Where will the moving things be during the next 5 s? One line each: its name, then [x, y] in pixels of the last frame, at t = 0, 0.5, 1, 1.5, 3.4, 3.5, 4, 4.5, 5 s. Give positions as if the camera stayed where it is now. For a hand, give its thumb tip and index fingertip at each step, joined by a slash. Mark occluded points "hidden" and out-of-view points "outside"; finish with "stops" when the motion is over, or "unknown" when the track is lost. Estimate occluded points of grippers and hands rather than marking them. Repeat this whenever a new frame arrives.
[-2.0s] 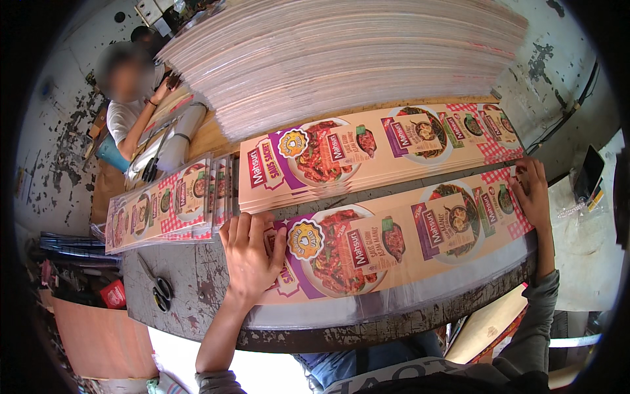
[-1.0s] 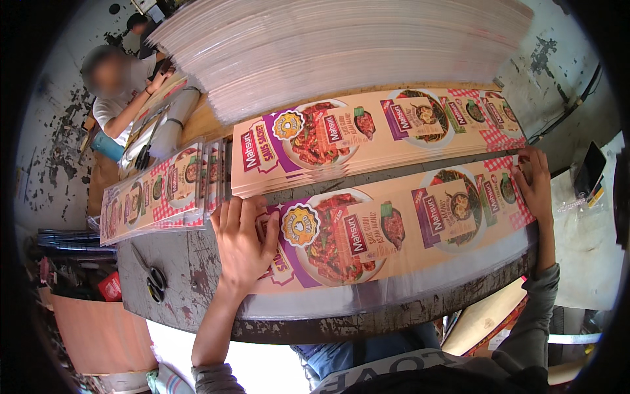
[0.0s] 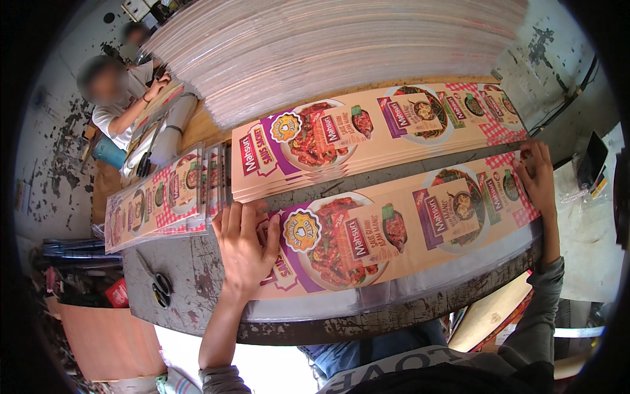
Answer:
printed sauce card in clear sleeve: [397, 226] [398, 228] [398, 230] [398, 232] [400, 245] [401, 245] [397, 242] stops
left hand: [268, 217]/[261, 206] [272, 219]/[261, 205] [270, 219]/[260, 207] [272, 219]/[261, 210] [266, 216]/[263, 222] [267, 216]/[263, 222] [207, 207]/[200, 202] [188, 209]/[164, 192] [200, 209]/[181, 186]

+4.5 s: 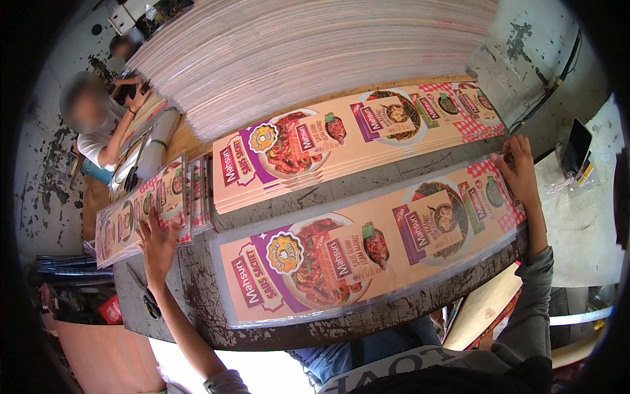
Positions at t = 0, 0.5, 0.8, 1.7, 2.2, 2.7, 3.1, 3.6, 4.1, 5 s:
printed sauce card in clear sleeve: [140, 210] [141, 212] [140, 217] [142, 229] [128, 199] [133, 209] stops
left hand: [174, 222]/[150, 206] [185, 221]/[166, 199] [182, 243]/[169, 215] [171, 302]/[169, 265] [139, 264]/[143, 230] [234, 259]/[229, 225] [259, 252]/[250, 225] [243, 230]/[238, 224] [246, 233]/[241, 227] [251, 227]/[245, 224]
right hand: [494, 156]/[505, 150] [494, 155]/[506, 151] [494, 155]/[506, 151] [491, 156]/[504, 153] [490, 156]/[503, 152] [493, 155]/[504, 147] [494, 158]/[504, 146] [483, 155]/[492, 149] stops

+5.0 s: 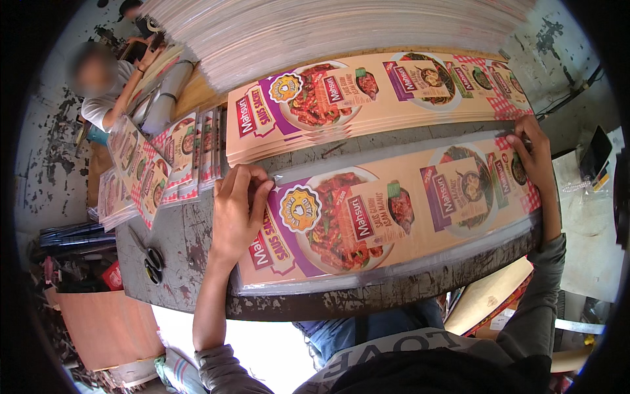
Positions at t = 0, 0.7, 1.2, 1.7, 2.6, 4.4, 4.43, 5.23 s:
printed sauce card in clear sleeve: [402, 205] [400, 196] [397, 189] [394, 191] [394, 179] [142, 144] [154, 139] [152, 163]
left hand: [267, 183]/[260, 179] [152, 208]/[147, 175] [162, 220]/[156, 197] [204, 173]/[189, 154] [181, 203]/[169, 180] [120, 193]/[121, 185] [127, 189]/[128, 181] [126, 198]/[126, 198]
right hand: [511, 135]/[520, 134] [509, 133]/[520, 134] [508, 133]/[521, 133] [506, 134]/[518, 132] [533, 133]/[543, 137] [440, 94]/[454, 72] [446, 96]/[459, 74] [447, 95]/[457, 73]

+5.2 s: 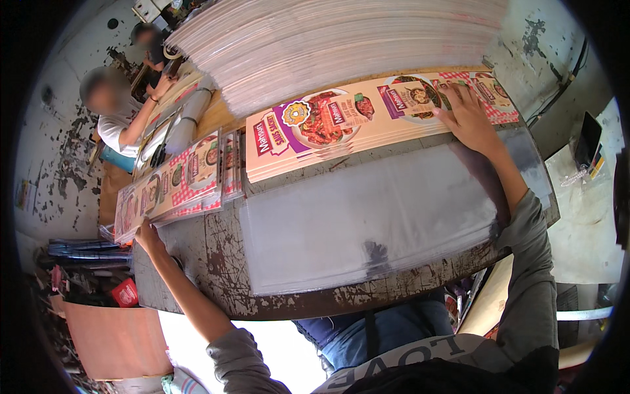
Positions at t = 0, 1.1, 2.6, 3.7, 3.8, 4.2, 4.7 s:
left hand: [143, 214]/[142, 215] [332, 208]/[328, 177] [330, 213]/[334, 185] [330, 212]/[332, 182] stops
right hand: [437, 110]/[444, 88] [425, 103]/[422, 80] [426, 104]/[426, 73] [430, 85]/[443, 63] [425, 88]/[438, 68] [429, 86]/[443, 65] [426, 87]/[439, 69]

